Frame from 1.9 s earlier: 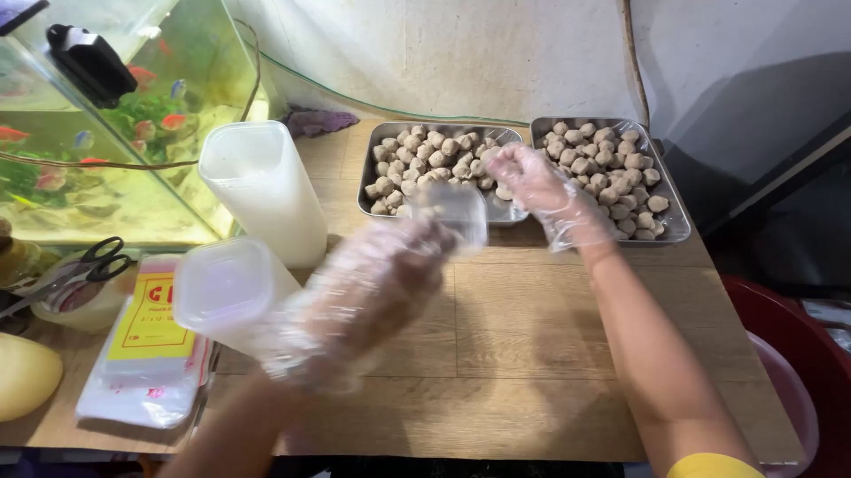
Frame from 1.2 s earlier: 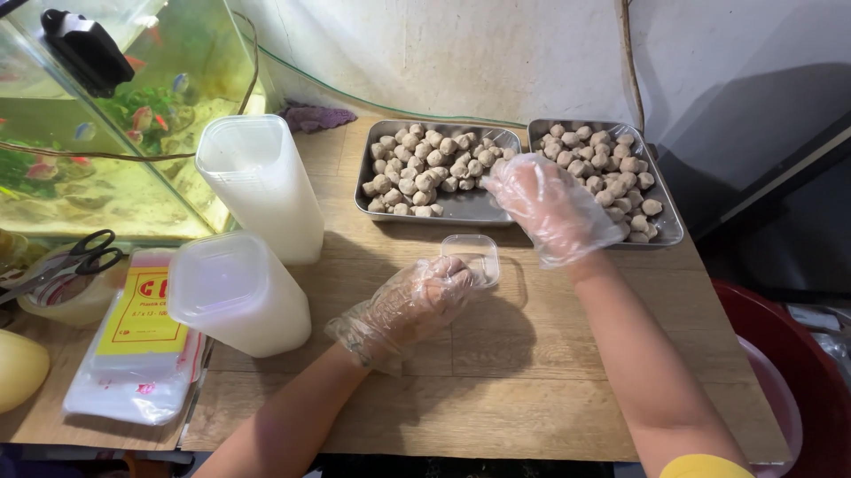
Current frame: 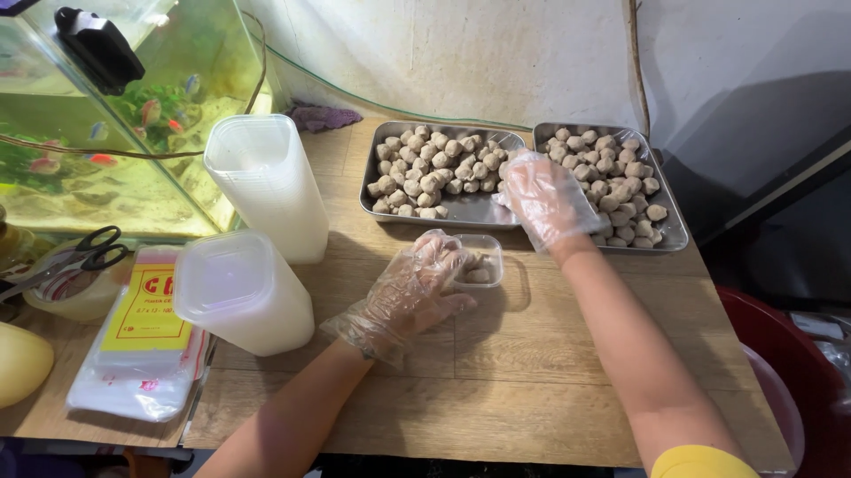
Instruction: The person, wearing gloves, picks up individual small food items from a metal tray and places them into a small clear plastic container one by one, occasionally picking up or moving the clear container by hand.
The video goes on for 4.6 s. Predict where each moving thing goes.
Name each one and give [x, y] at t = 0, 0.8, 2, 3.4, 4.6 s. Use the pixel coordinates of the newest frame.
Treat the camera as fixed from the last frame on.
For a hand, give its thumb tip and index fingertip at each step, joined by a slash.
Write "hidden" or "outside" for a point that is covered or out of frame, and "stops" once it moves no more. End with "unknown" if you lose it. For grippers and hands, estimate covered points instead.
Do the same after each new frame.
small clear plastic container: [476, 262] [478, 264] [479, 265] [473, 258] [524, 274]
clear square plastic lid: [225, 276] [225, 276] [225, 276] [225, 276] [524, 267]
left hand: [469, 307]/[465, 260] [465, 301]/[458, 265] [478, 302]/[470, 264] [274, 319]/[260, 180] [524, 264]/[515, 251]
right hand: [515, 193]/[518, 195] [487, 242]/[472, 243] [435, 213]/[445, 204] [490, 197]/[486, 197] [497, 244]/[492, 204]

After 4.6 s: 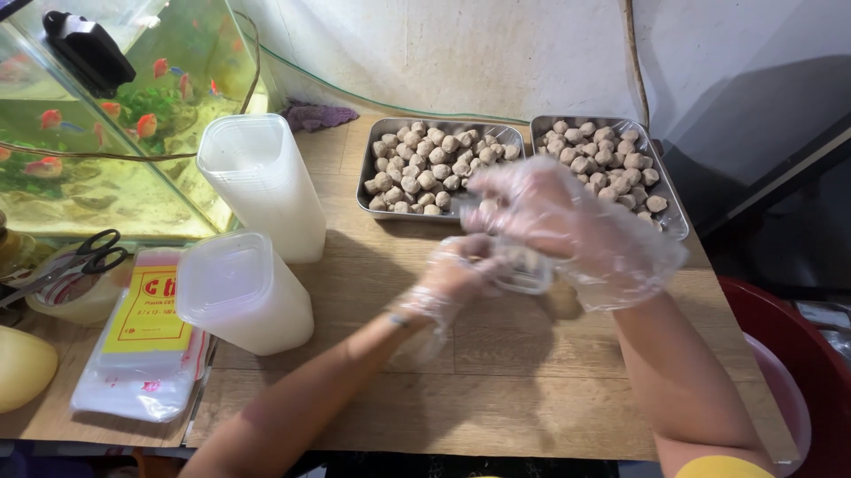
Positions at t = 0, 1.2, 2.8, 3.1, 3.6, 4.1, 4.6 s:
small clear plastic container: hidden [246, 146] [476, 256] stops
left hand: [520, 261]/[511, 249] [188, 176]/[227, 191] [473, 295]/[466, 279] [470, 293]/[459, 273] [432, 263]/[459, 265] [479, 300]/[458, 269] [480, 292]/[464, 259]
right hand: [491, 242]/[487, 202] [499, 213]/[459, 192] [486, 184]/[480, 171] [462, 189]/[461, 185] [473, 211]/[479, 223] [499, 187]/[501, 183] [480, 242]/[488, 239]

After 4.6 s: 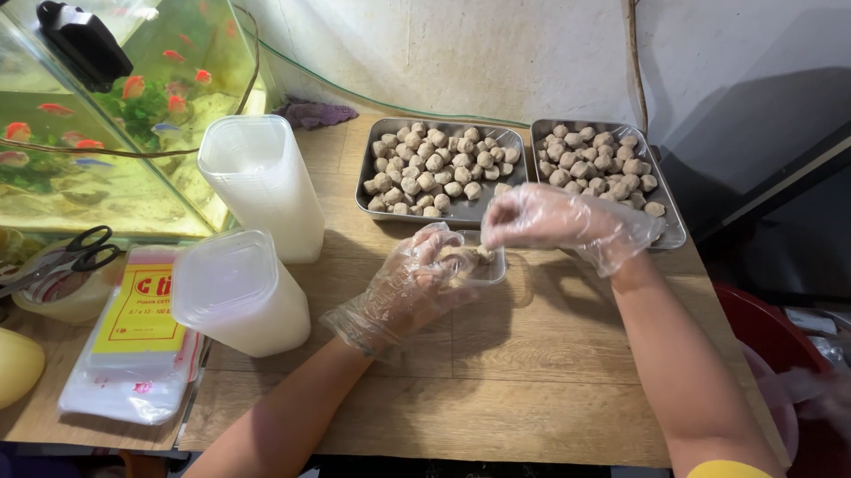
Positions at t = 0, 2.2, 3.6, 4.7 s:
small clear plastic container: [479, 260] [481, 258] [534, 279] hidden
clear square plastic lid: [223, 275] [223, 275] [534, 272] hidden
left hand: [480, 295]/[464, 262] [291, 322]/[264, 193] [531, 272]/[524, 258] [278, 230]/[343, 174]
right hand: [481, 246]/[489, 243] [477, 190]/[481, 193] [466, 213]/[477, 191] [508, 210]/[497, 211]

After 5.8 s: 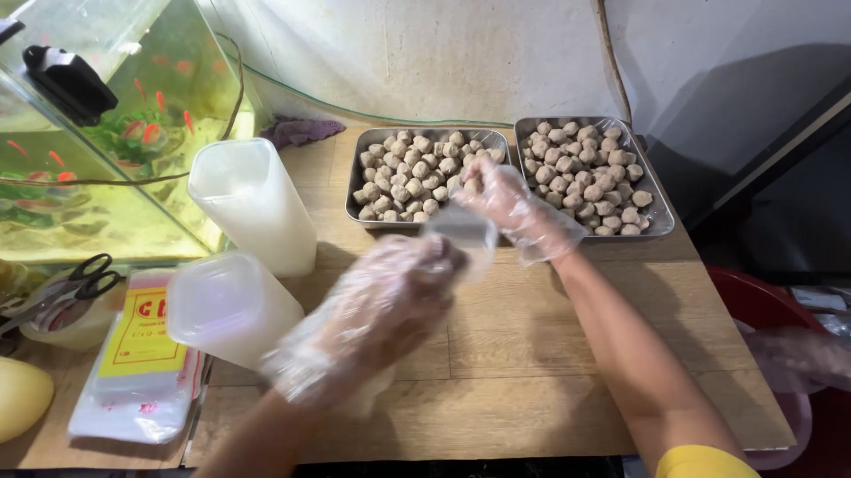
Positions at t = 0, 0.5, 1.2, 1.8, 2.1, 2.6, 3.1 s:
small clear plastic container: [463, 239] [479, 267] stops
left hand: [456, 255]/[459, 263] [439, 269]/[451, 284] [484, 313]/[465, 266] [475, 304]/[461, 274] [477, 304]/[458, 276] [475, 306]/[468, 256] [478, 299]/[463, 282]
right hand: [471, 193]/[475, 188] [472, 250]/[471, 237] [477, 181]/[479, 170] [491, 243]/[482, 234] [494, 197]/[499, 179] [479, 204]/[489, 199] [461, 217]/[474, 232]

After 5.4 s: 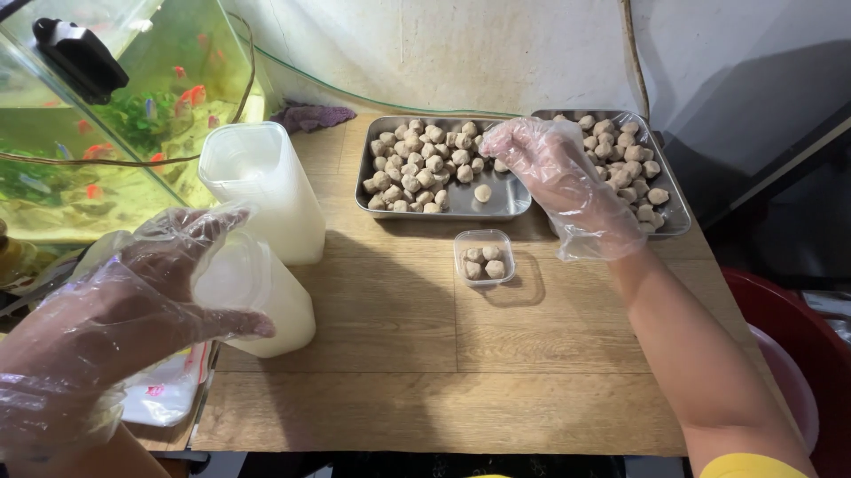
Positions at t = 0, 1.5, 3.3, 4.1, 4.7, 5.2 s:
small clear plastic container: [484, 259] [556, 270] hidden hidden hidden hidden
small clear plastic container: hidden hidden [246, 154] [480, 272] [468, 251] [466, 255]
clear square plastic lid: [229, 271] [557, 263] hidden hidden hidden hidden
small grey-brown meatball: hidden hidden hidden [456, 194] [468, 252] hidden
left hand: [270, 327]/[238, 208] [551, 271]/[540, 255] [197, 182]/[195, 171] [445, 276]/[475, 273] [446, 266]/[481, 261] [451, 255]/[453, 253]
right hand: [564, 175]/[536, 146] [477, 168]/[473, 154] [487, 182]/[461, 184] [452, 195]/[469, 205] [485, 175]/[473, 157] [441, 204]/[448, 207]

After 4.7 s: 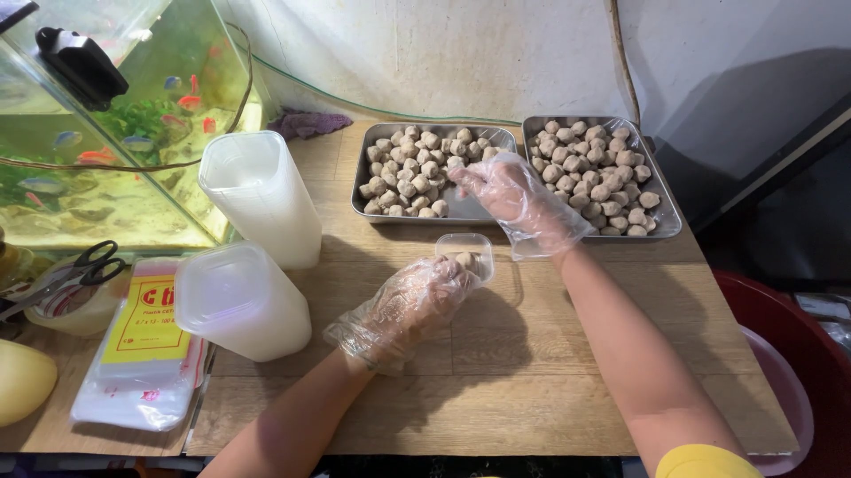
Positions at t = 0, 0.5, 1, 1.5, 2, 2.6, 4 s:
left hand: [442, 274]/[477, 269] [447, 263]/[449, 261] [474, 298]/[450, 276] [463, 307]/[446, 272] [467, 300]/[444, 261] [468, 303]/[453, 244] [340, 321]/[293, 177]
right hand: [480, 184]/[469, 166] [437, 213]/[444, 216] [436, 224]/[444, 228] [432, 221]/[439, 224] [470, 217]/[479, 221] [452, 228]/[464, 225] [515, 213]/[496, 188]

